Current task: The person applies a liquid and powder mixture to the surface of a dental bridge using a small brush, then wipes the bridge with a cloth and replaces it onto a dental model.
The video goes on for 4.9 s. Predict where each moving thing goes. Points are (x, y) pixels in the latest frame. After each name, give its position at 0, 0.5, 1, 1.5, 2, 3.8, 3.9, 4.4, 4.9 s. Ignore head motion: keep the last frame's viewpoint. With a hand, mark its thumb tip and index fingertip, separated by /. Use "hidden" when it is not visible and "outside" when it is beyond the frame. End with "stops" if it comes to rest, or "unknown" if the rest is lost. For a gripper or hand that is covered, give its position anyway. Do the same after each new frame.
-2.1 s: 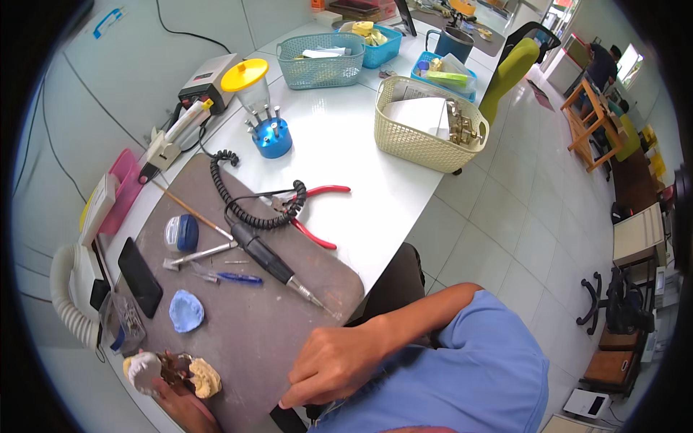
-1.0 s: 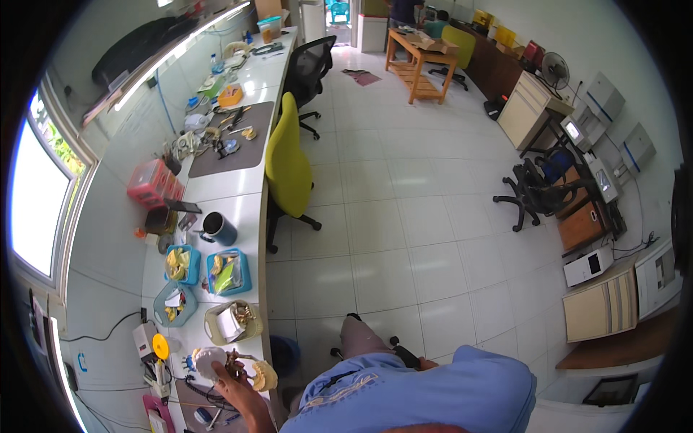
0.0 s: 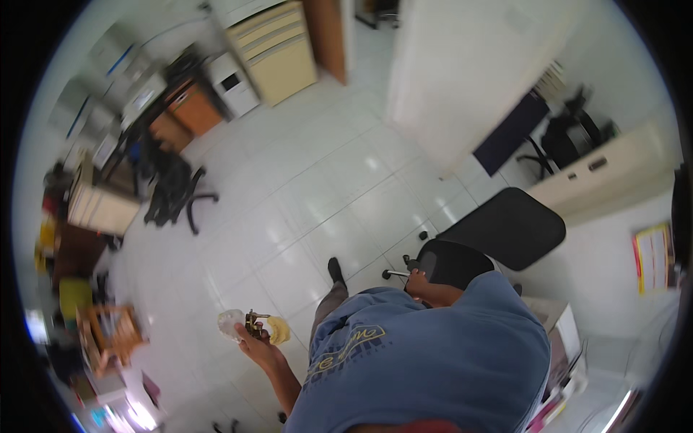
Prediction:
brass articulator with white and yellow dental models: (254, 326) (323, 164) (461, 110) (530, 114) (552, 110) (609, 139) (610, 139) (620, 149) (617, 158)
black office chair with armrests: (476, 247) (476, 247) (488, 256) (500, 270) (500, 270) hidden hidden hidden hidden
left hand: (235, 324)/(249, 320) (316, 144)/(324, 152) (460, 95)/(462, 104) (534, 104)/(532, 114) (553, 100)/(552, 107) (611, 133)/(609, 136) (612, 133)/(610, 136) (623, 146)/(621, 148) (620, 156)/(618, 158)
right hand: (417, 296)/(414, 286) (445, 205)/(443, 205) (529, 211)/(547, 208) (537, 212)/(546, 208) (547, 205)/(547, 203) (576, 212)/(573, 212) (578, 210)/(574, 210) (608, 190)/(606, 191) (614, 185)/(615, 187)

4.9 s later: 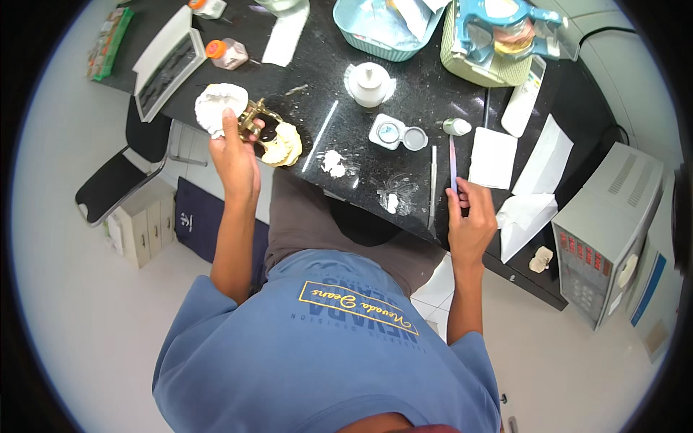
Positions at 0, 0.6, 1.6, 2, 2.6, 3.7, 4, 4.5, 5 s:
brass articulator with white and yellow dental models: (252, 122) (264, 100) (262, 110) (261, 107) (261, 109) (261, 108) (257, 106) (257, 115) (257, 115)
lavender mixing spatula: (454, 168) (477, 235) outside hidden hidden (382, 205) (295, 6) (339, 135) (361, 204)
left hand: (225, 111)/(238, 103) (248, 82)/(257, 72) (269, 121)/(240, 77) (269, 119)/(234, 75) (266, 118)/(228, 75) (261, 112)/(226, 74) (261, 114)/(226, 76) (243, 141)/(194, 118) (263, 153)/(247, 131)
right hand: (455, 191)/(461, 182) (488, 256)/(492, 247) outside outside outside (401, 220)/(406, 206) (327, 17)/outside outside (373, 215)/(372, 202)

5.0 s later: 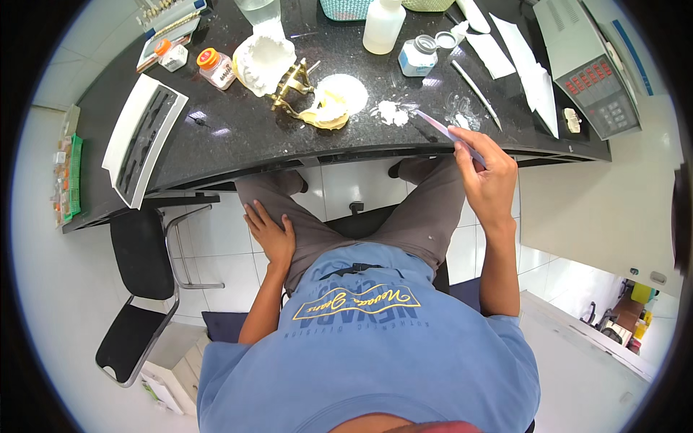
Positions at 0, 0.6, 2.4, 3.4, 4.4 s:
lavender mixing spatula: (447, 133) (433, 139) (435, 139) (416, 145) (430, 136)
right hand: (461, 143)/(453, 127) (444, 151)/(440, 134) (441, 153)/(440, 137) (429, 160)/(426, 143) (440, 147)/(438, 134)

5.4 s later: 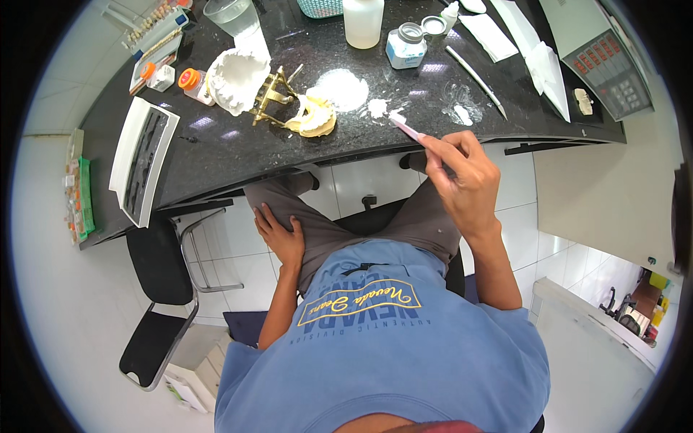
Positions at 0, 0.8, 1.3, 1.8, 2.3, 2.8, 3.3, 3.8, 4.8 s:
lavender mixing spatula: (417, 136) (427, 132) (399, 139) (407, 131) (423, 137) (423, 134) (519, 83) (503, 77) (503, 77)
right hand: (435, 156)/(426, 135) (438, 144)/(434, 129) (423, 161)/(420, 146) (427, 153)/(426, 139) (437, 146)/(436, 133) (437, 154)/(434, 137) (525, 89)/(524, 81) (542, 80)/(538, 68) outside

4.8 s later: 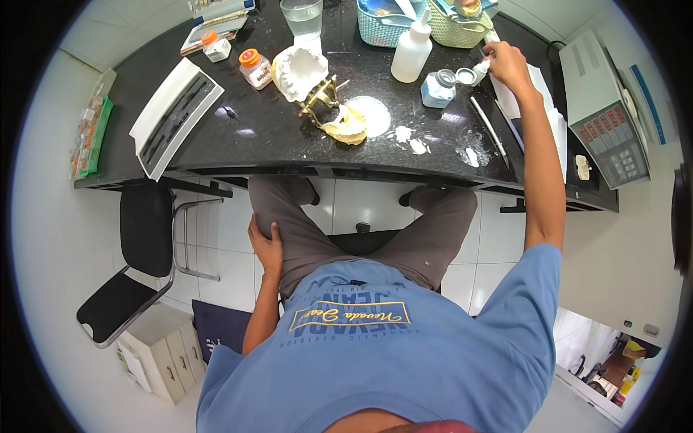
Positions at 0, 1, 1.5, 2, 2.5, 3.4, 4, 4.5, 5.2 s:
brass articulator with white and yellow dental models: (322, 99) (314, 92) (325, 97) (318, 99) (332, 110) (336, 106) (334, 115) stops
small dark blue brush: (489, 56) (575, 85) (540, 186) (399, 116) (400, 112) (393, 114) (391, 120) (473, 127) (479, 152)
small white dental bridge: hidden hidden hidden (351, 111) (339, 109) (322, 88) (335, 99) (336, 101) (332, 105)
left hand: (275, 221)/(255, 211) (341, 135)/(335, 113) (348, 148)/(354, 115) (348, 139)/(349, 111) (337, 130)/(329, 95) (315, 96)/(305, 82) (335, 104)/(331, 86) (333, 108)/(327, 95) (330, 110)/(324, 97)
right hand: (492, 56)/(490, 49) (595, 87)/(581, 75) (525, 144)/(509, 124) (361, 143)/(373, 89) (353, 135)/(367, 88) (341, 123)/(362, 76) (343, 135)/(359, 88) (478, 147)/(453, 93) (467, 142)/(468, 123)

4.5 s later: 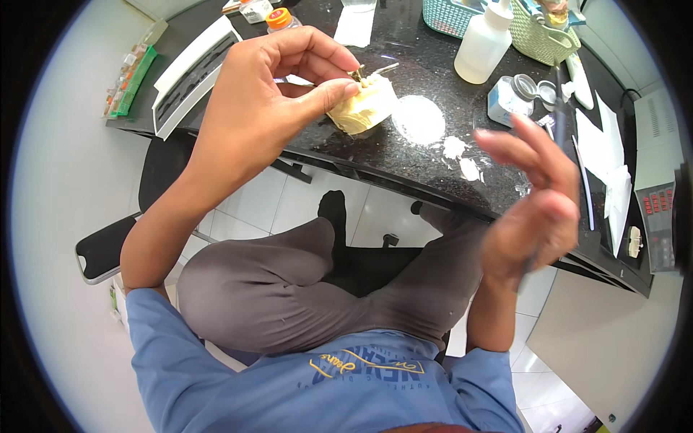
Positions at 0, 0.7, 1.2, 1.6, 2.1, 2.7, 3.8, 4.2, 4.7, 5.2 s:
small dark blue brush: (552, 162) (540, 197) (555, 191) (425, 117) (431, 92) (425, 75) (429, 63) stops
left hand: (353, 90)/(350, 72) (349, 92)/(346, 74) (347, 111)/(343, 72) (342, 129)/(339, 90) (339, 101)/(339, 93) (340, 99)/(340, 99) (340, 97)/(338, 84) (338, 99)/(337, 90) (335, 94)/(337, 93) (338, 98)/(342, 96)
right hand: (555, 199)/(529, 104) (529, 179)/(535, 153) (506, 168)/(520, 135) (373, 134)/(375, 75) (389, 77)/(380, 66) (373, 75)/(372, 73) (376, 75)/(373, 77) (372, 80)/(371, 81) (371, 79)/(370, 82) (365, 85)/(367, 86)

